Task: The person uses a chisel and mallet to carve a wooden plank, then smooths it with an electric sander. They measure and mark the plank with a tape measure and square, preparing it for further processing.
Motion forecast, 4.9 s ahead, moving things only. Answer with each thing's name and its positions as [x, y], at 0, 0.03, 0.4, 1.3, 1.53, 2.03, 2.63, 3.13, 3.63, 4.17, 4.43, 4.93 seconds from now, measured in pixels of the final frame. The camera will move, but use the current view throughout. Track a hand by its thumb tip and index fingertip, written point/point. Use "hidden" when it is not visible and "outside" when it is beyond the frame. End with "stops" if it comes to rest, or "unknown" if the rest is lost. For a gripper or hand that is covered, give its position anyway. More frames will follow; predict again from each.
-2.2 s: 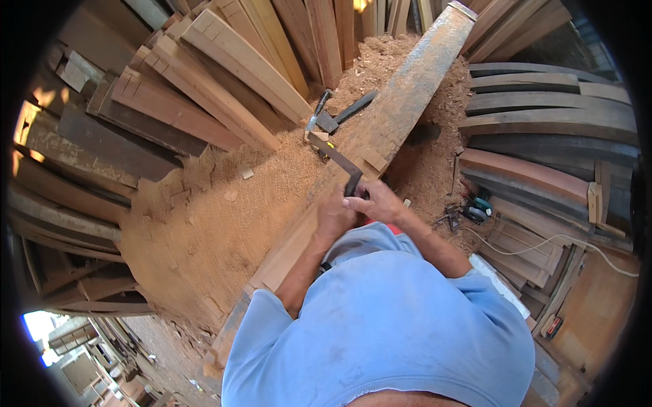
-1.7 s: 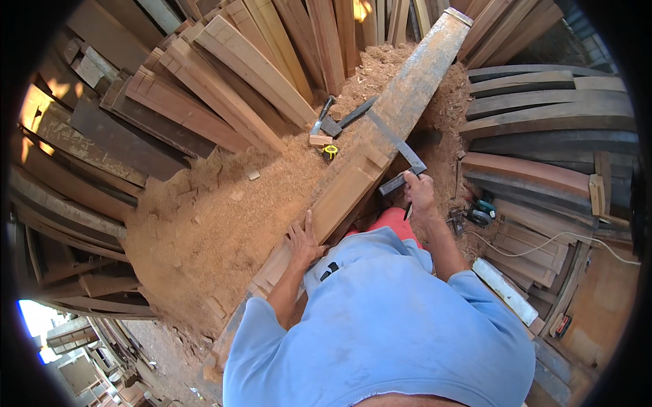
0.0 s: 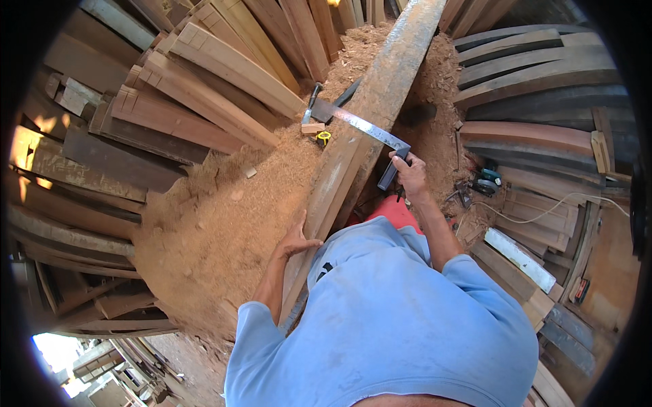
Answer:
metal try square with black handle: [373, 131] [374, 130] [362, 135] [308, 160] [313, 161] [314, 158] stops
black pencil: [400, 192] [400, 192] [389, 199] [361, 209] [365, 206] [387, 157] [356, 151] [347, 138] [356, 148] [352, 158] [357, 156] [356, 152]
curved wooden plank with notched end: [321, 212] [322, 211] [313, 214] [305, 202] [299, 198] [291, 196] stops
left hand: [320, 245]/[302, 208] [320, 245]/[302, 209] [312, 238]/[301, 212] [340, 198]/[331, 165] [340, 198]/[339, 170] [345, 194]/[341, 167] stops
right hand: [393, 159]/[390, 157] [394, 159]/[391, 157] [381, 162]/[380, 165] [337, 182]/[336, 185] [349, 190]/[348, 194] [378, 161]/[381, 167] [363, 148]/[355, 143] [356, 139]/[346, 129] [346, 150]/[346, 150] stops

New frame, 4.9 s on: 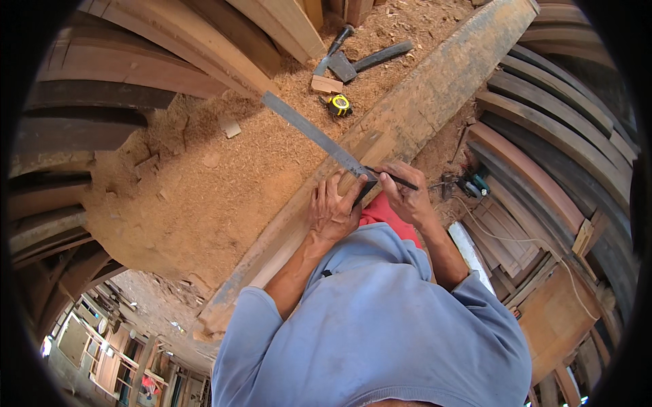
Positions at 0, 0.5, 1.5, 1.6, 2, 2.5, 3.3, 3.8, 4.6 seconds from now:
metal try square with black handle: [329, 146] [333, 147] [349, 93] [354, 94] [415, 102] [379, 148] [347, 145] stops
black pencil: [393, 178] [380, 175] [417, 115] [418, 119] [455, 145] [411, 171] [388, 170] [389, 168] [419, 162]
curved wooden plank with notched end: [305, 226] [307, 231] [248, 252] [208, 258] [241, 197] [325, 200] [339, 208] stops
left hand: [355, 205]/[365, 175] [357, 210]/[356, 182] [224, 280]/[216, 258] [194, 288]/[186, 261] [249, 212]/[216, 199] [342, 198]/[326, 188] [366, 188]/[379, 164] stops
right hand: [385, 175]/[382, 172] [372, 176]/[368, 187] [407, 121]/[407, 127] [406, 127]/[406, 132] [441, 148]/[437, 147] [403, 181]/[402, 180] [372, 174]/[371, 174] [374, 172]/[375, 177] [405, 161]/[401, 162]

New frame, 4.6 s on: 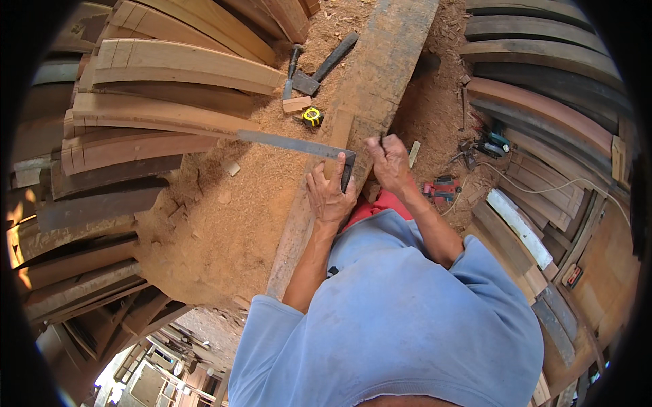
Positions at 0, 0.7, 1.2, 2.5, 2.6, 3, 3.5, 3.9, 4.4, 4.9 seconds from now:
metal try square with black handle: [310, 148] [309, 147] [307, 146] [339, 99] [342, 92] [321, 159] [310, 151] [311, 147] stops
black pencil: [384, 140] [361, 151] [352, 147] [377, 111] [379, 107] [374, 159] [375, 145] [363, 136] [356, 142] [360, 135]
curved wooden plank with notched end: [323, 209] [324, 207] [323, 207] [321, 204] [322, 205] [323, 219] [319, 222] stops
left hand: [349, 180]/[344, 153] [349, 181]/[342, 152] [350, 181]/[342, 152] [343, 183]/[324, 166] [344, 183]/[324, 165] [353, 186]/[325, 163] [356, 186]/[347, 161] stops
right hand: [368, 145]/[368, 147] [355, 153]/[351, 150] [347, 152]/[344, 147] [365, 114]/[369, 122] [370, 107]/[373, 116] [363, 163]/[366, 168] [367, 146]/[369, 142] [362, 138]/[361, 132] [356, 146]/[354, 140] [357, 135]/[359, 136]

